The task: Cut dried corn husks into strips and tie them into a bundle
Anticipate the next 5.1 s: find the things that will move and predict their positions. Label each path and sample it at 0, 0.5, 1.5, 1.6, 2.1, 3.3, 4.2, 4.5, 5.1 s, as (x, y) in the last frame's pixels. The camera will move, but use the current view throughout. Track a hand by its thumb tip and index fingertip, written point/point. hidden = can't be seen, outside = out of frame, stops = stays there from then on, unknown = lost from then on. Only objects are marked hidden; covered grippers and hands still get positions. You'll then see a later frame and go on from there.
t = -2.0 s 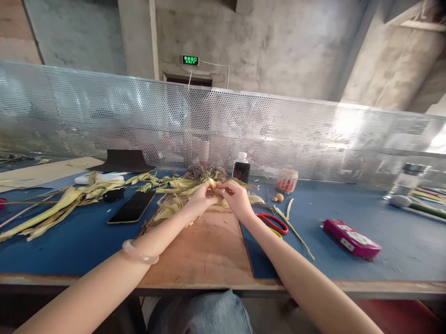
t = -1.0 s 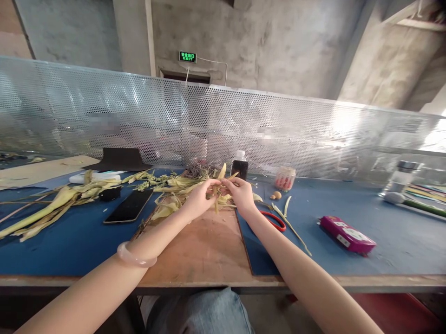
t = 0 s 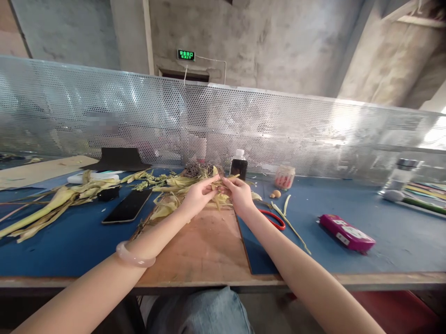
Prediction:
left hand: (218, 191)/(221, 175) (216, 189)/(217, 174) (212, 197)/(219, 180) (213, 197)/(219, 181) (217, 191)/(222, 187) (214, 189)/(215, 187) (211, 188)/(212, 187) (214, 189)/(214, 188) (214, 187)/(217, 182)
right hand: (223, 178)/(225, 182) (231, 171)/(225, 177) (218, 189)/(219, 187) (217, 189)/(217, 188) (218, 190)/(213, 188) (218, 187)/(220, 186) (217, 187)/(218, 189) (220, 185)/(220, 184) (218, 185)/(218, 184)

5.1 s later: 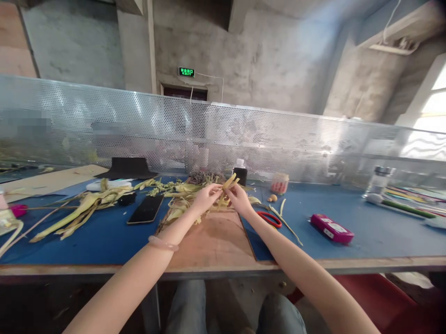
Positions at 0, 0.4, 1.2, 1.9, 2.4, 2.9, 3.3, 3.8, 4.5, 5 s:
small bundle of corn husk strips: (226, 187) (227, 190) (226, 190) (218, 192) (218, 192) (219, 193) (219, 194) (215, 192) (217, 194) (220, 197)
left hand: (222, 191)/(224, 187) (225, 196)/(227, 189) (222, 194)/(223, 188) (220, 192)/(219, 196) (218, 191)/(218, 195) (219, 192)/(219, 196) (220, 193)/(218, 197) (217, 192)/(214, 195) (219, 198)/(216, 198) (217, 198)/(215, 204)
right hand: (225, 189)/(225, 189) (227, 190)/(227, 191) (228, 192)/(230, 194) (220, 198)/(219, 199) (222, 198)/(221, 200) (220, 199)/(218, 197) (225, 199)/(222, 200) (217, 196)/(217, 198) (220, 199)/(217, 203) (221, 196)/(223, 203)

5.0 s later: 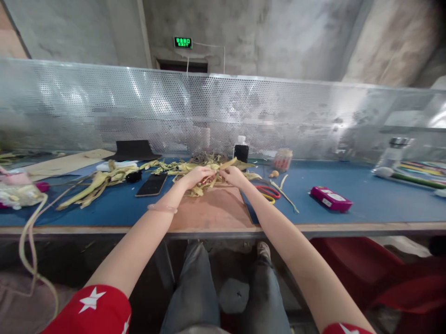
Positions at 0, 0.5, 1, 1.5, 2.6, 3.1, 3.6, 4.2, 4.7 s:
right hand: (219, 171)/(222, 178) (218, 175)/(221, 179) (218, 174)/(221, 176) (220, 174)/(223, 174) (219, 174)/(225, 179) (221, 175)/(225, 180) (220, 174)/(224, 179) (219, 175)/(216, 174) (211, 180)/(215, 168)

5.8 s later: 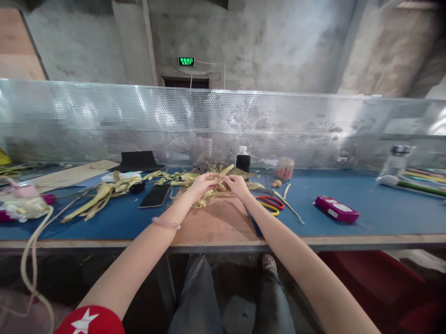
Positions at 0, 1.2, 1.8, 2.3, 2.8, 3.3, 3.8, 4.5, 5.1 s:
right hand: (222, 175)/(226, 187) (221, 182)/(218, 183) (221, 178)/(227, 170) (223, 175)/(217, 169) (225, 180)/(212, 169) (218, 179)/(212, 175) (225, 177)/(216, 170) (223, 176)/(215, 170) (225, 173)/(219, 172)

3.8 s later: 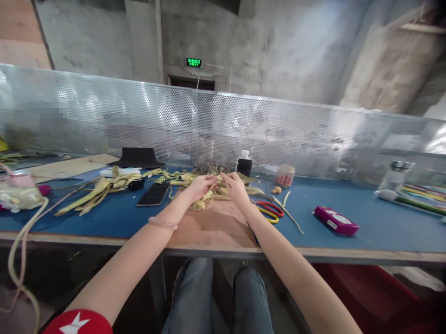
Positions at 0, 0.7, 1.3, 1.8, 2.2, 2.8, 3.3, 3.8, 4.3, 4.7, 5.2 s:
right hand: (226, 180)/(218, 173) (225, 179)/(217, 172) (227, 176)/(221, 175) (228, 177)/(221, 177) (228, 177)/(221, 177) (226, 178)/(220, 181) (226, 179)/(221, 183) (224, 183)/(219, 181) (225, 186)/(220, 188) (223, 185)/(219, 185) (221, 182)/(215, 179)

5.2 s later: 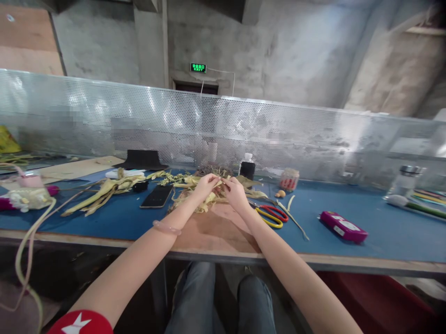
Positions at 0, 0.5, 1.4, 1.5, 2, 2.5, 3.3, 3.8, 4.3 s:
small bundle of corn husk strips: (222, 183) (221, 183) (225, 180) (225, 179) (226, 178) (227, 178) (236, 187) (233, 189) (237, 189)
left hand: (222, 178)/(221, 181) (221, 177)/(220, 180) (217, 171)/(224, 182) (220, 173)/(226, 183) (226, 182)/(227, 182) (228, 179)/(229, 181) (238, 193)/(239, 184) (235, 196)/(238, 186) (228, 181)/(235, 188)
right hand: (225, 185)/(219, 181) (225, 183)/(219, 178) (233, 178)/(232, 173) (233, 179)/(233, 173) (232, 179)/(230, 172) (236, 183)/(225, 183) (242, 186)/(235, 178) (238, 193)/(234, 179) (241, 191)/(235, 179)

